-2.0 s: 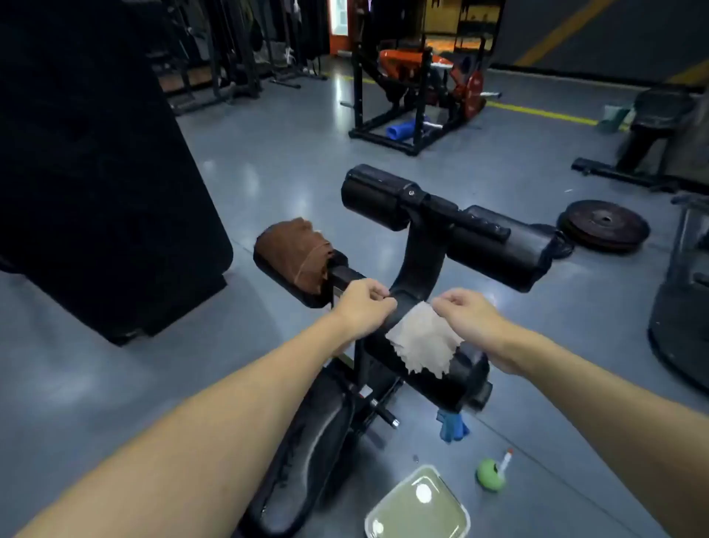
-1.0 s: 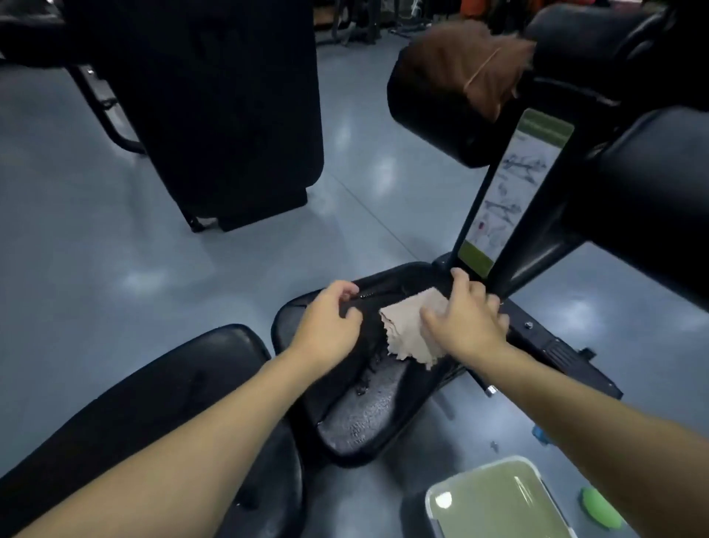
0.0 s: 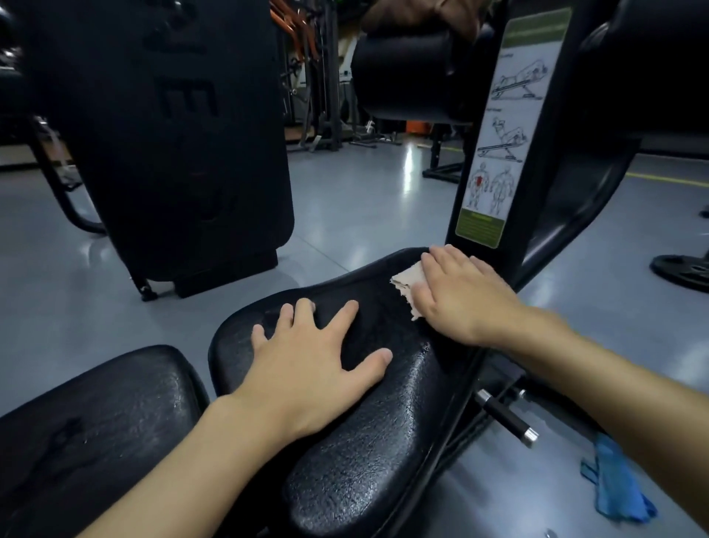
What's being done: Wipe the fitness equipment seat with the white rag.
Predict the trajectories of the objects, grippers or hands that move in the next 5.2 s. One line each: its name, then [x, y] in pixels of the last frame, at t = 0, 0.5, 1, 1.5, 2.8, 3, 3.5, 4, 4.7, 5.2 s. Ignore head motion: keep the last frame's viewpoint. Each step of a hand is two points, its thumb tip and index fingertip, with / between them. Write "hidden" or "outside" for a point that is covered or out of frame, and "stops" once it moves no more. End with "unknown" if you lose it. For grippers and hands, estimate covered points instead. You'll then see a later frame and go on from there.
white rag: [430, 284] [436, 284] [428, 282] [414, 281] [411, 321] [417, 371] [351, 279] [392, 365] [323, 291] [353, 376]
left hand: [388, 349]/[355, 300] [385, 350]/[355, 300] [362, 368]/[344, 312] [358, 368]/[341, 316] [320, 393]/[317, 335] [303, 400]/[303, 344] [282, 412]/[286, 349] [279, 415]/[285, 351] [261, 426]/[259, 358] [259, 429]/[259, 363]
right hand: [417, 280]/[426, 251] [422, 283]/[427, 257] [399, 288]/[405, 258] [386, 294]/[389, 260] [375, 336]/[377, 294] [400, 386]/[402, 320] [316, 297]/[329, 280] [365, 397]/[357, 333] [290, 311]/[305, 298] [320, 419]/[320, 351]

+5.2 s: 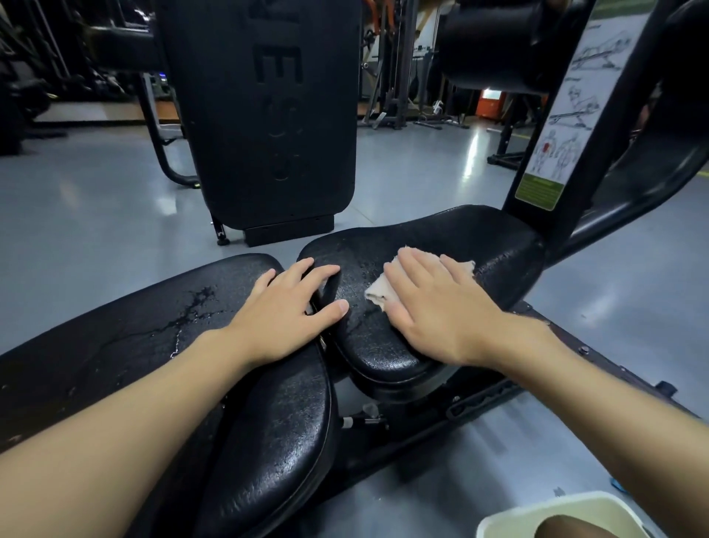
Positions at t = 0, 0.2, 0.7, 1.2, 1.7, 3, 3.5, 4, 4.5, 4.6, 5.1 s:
white rag: [415, 280] [424, 315] [361, 242] [368, 269] [380, 305] [394, 351] [390, 341] [440, 284] [450, 259] [405, 286] [424, 266]
left hand: [343, 302]/[340, 268] [339, 305]/[331, 271] [326, 309]/[313, 266] [321, 308]/[310, 266] [308, 304]/[308, 278] [331, 305]/[337, 280] [329, 305]/[339, 279] [329, 306]/[339, 279] [329, 307]/[338, 278] [323, 305]/[333, 276] [328, 304]/[322, 273]
right hand: [391, 296]/[388, 265] [412, 340]/[403, 284] [333, 250]/[343, 237] [338, 283]/[345, 258] [355, 325]/[355, 282] [405, 391]/[382, 361] [403, 301]/[397, 260] [439, 283]/[425, 253] [435, 262]/[442, 240] [385, 293]/[390, 261] [416, 263]/[414, 237]

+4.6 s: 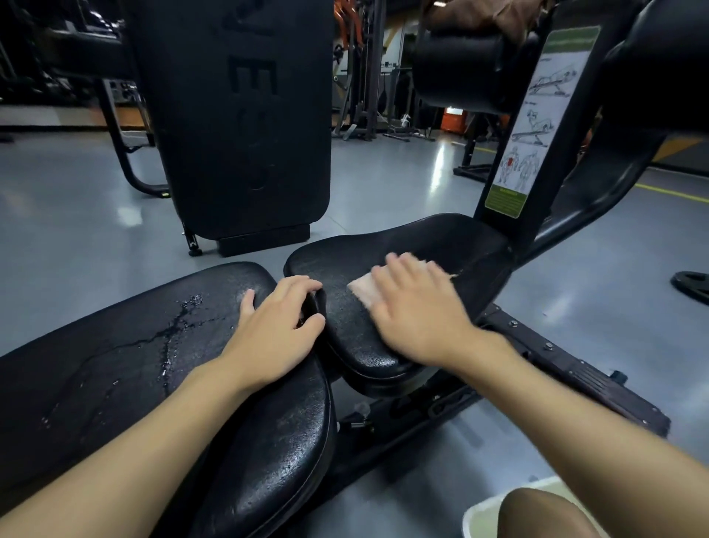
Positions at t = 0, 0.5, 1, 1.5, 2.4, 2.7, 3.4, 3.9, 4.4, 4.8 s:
white rag: [393, 288] [408, 270] [412, 253] [378, 260] [313, 251] [333, 297] [388, 340] [419, 348] [442, 326] [480, 280]
left hand: [316, 309]/[325, 281] [321, 308]/[313, 279] [328, 309]/[315, 280] [329, 300]/[309, 270] [308, 290]/[289, 257] [298, 281]/[290, 260] [351, 291]/[366, 270] stops
right hand: [377, 295]/[377, 266] [402, 267]/[398, 243] [391, 254]/[395, 233] [368, 259]/[360, 238] [293, 250]/[294, 243] [308, 307]/[296, 286] [383, 346]/[384, 313] [403, 343]/[444, 317] [431, 320]/[467, 300] [472, 280]/[503, 259]

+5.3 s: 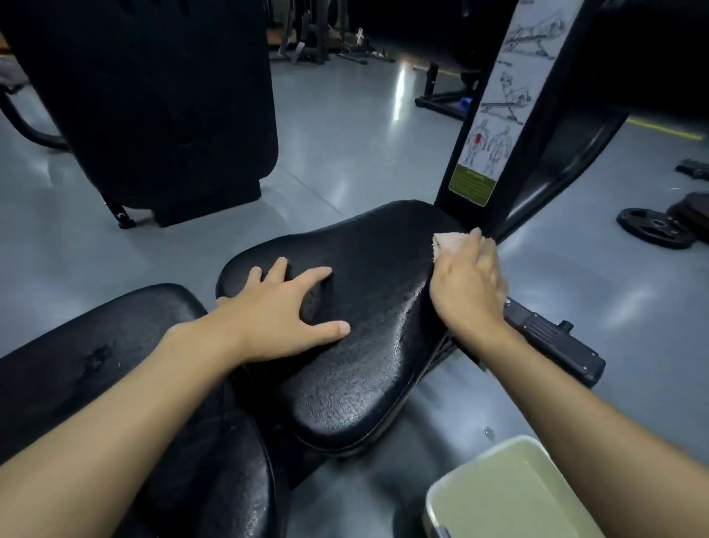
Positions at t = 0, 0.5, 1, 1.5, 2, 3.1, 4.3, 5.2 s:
white rag: [456, 253] [453, 249] [424, 218] [370, 212] [331, 229] [235, 281] [291, 407] [335, 412]
left hand: [349, 326]/[332, 264] [332, 347]/[321, 259] [314, 291]/[270, 246] [307, 288]/[253, 249] [290, 293]/[228, 263] [232, 379]/[173, 325] [219, 439]/[216, 403] [217, 446]/[211, 389]
right hand: [452, 253]/[483, 229] [442, 247]/[467, 222] [407, 215]/[425, 196] [338, 214]/[352, 229] [299, 231]/[318, 240] [210, 320]/[236, 317] [303, 473]/[303, 455] [348, 403]/[313, 377]

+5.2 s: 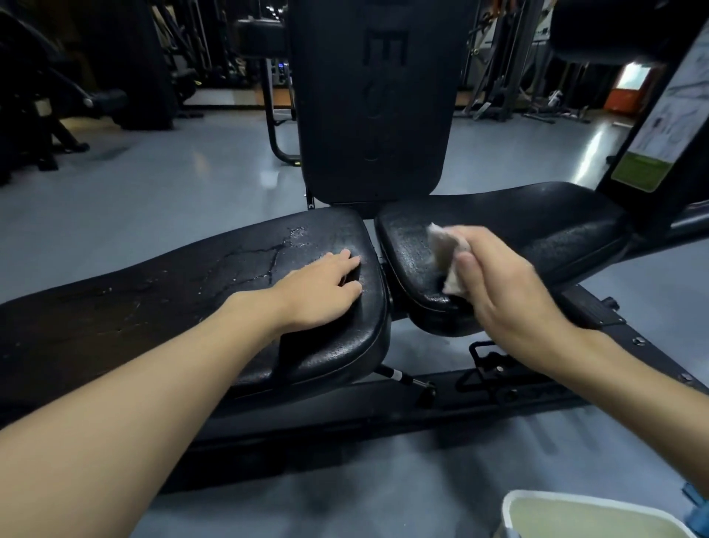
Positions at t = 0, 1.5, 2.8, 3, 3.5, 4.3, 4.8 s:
white rag: [449, 258] [343, 268] [336, 293] [329, 314] [339, 249] [327, 249] [298, 336]
left hand: [356, 279]/[360, 255] [283, 290]/[291, 261] [282, 297]/[289, 259] [281, 295]/[288, 258] [258, 316]/[267, 264] [260, 313]/[266, 263] [242, 315]/[248, 266]
right hand: [461, 247]/[439, 230] [313, 265]/[330, 236] [311, 299]/[328, 268] [293, 327]/[331, 288] [306, 263]/[317, 241] [294, 264]/[302, 245] [261, 342]/[289, 299]

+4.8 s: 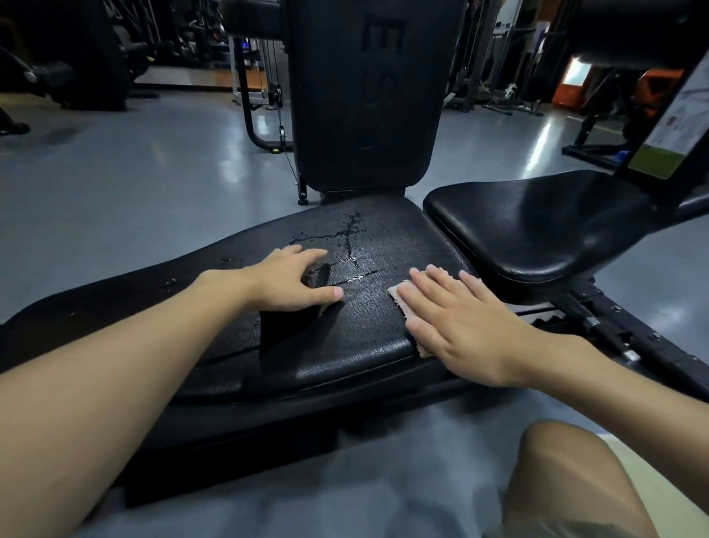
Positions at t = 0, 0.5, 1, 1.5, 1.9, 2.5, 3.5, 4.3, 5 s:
white rag: [429, 308] [379, 219] [363, 202] [393, 272] [405, 307] [349, 205] [413, 322] [395, 301] [341, 213]
left hand: [341, 296]/[324, 251] [336, 303]/[321, 257] [334, 302]/[320, 256] [336, 302]/[318, 257] [328, 303]/[314, 259] [324, 303]/[314, 259] [389, 277]/[386, 253] [403, 289]/[379, 255] [345, 213]/[333, 214]
right hand: [415, 313]/[397, 277] [356, 226]/[356, 212] [343, 210]/[345, 199] [369, 288]/[361, 263] [386, 320]/[371, 289] [329, 212]/[328, 201] [422, 260]/[401, 240] [391, 247]/[376, 236] [379, 250]/[374, 239]

